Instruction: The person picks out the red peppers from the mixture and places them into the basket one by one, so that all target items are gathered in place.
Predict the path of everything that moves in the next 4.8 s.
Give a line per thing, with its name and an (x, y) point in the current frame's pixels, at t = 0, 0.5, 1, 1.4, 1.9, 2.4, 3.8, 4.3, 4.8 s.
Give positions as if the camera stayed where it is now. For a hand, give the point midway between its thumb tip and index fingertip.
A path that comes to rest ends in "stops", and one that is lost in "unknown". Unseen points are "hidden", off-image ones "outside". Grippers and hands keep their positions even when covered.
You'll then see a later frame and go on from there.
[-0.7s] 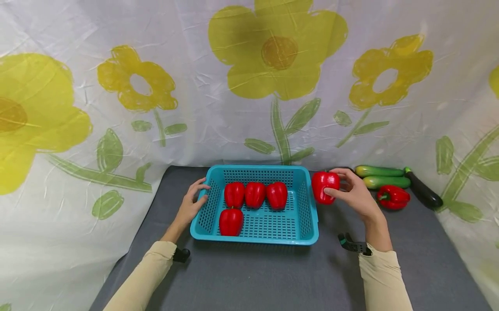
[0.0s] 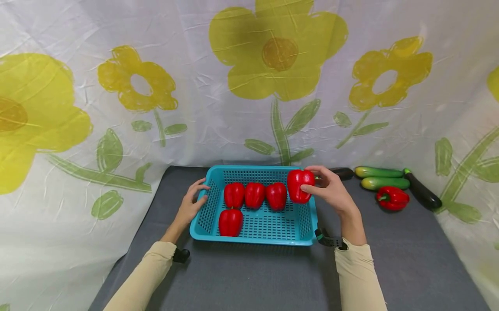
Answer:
red bell pepper: (301, 186) (289, 189) (279, 195) (272, 198) (264, 204) (259, 209) (255, 218) stops
right hand: (295, 178) (283, 181) (272, 186) (264, 190) (256, 195) (251, 199) (247, 208) (247, 209) (248, 204)

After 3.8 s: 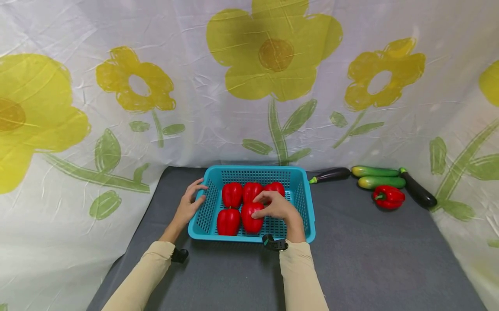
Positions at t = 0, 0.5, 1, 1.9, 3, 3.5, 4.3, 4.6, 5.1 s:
right hand: (245, 207) (244, 208) (246, 203) (263, 195) (285, 190) (298, 192) (327, 199) (339, 203) (358, 204)

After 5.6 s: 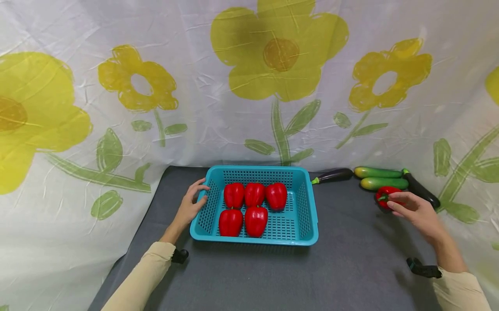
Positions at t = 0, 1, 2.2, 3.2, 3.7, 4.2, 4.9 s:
red bell pepper: (391, 198) (391, 198) (389, 198) (382, 198) (371, 198) (360, 197) (348, 195)
right hand: (378, 201) (386, 193) (376, 193) (372, 193) (364, 192) (353, 193) (338, 194)

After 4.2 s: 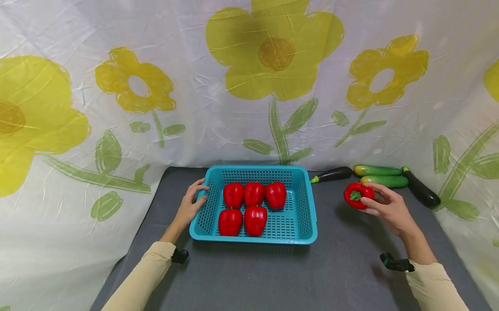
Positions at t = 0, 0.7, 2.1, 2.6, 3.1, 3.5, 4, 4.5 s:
red bell pepper: (359, 195) (346, 193) (331, 190) (316, 190) (303, 192) (293, 197) (287, 200) (281, 203)
right hand: (352, 191) (337, 193) (322, 190) (308, 190) (296, 190) (286, 193) (278, 195) (273, 198)

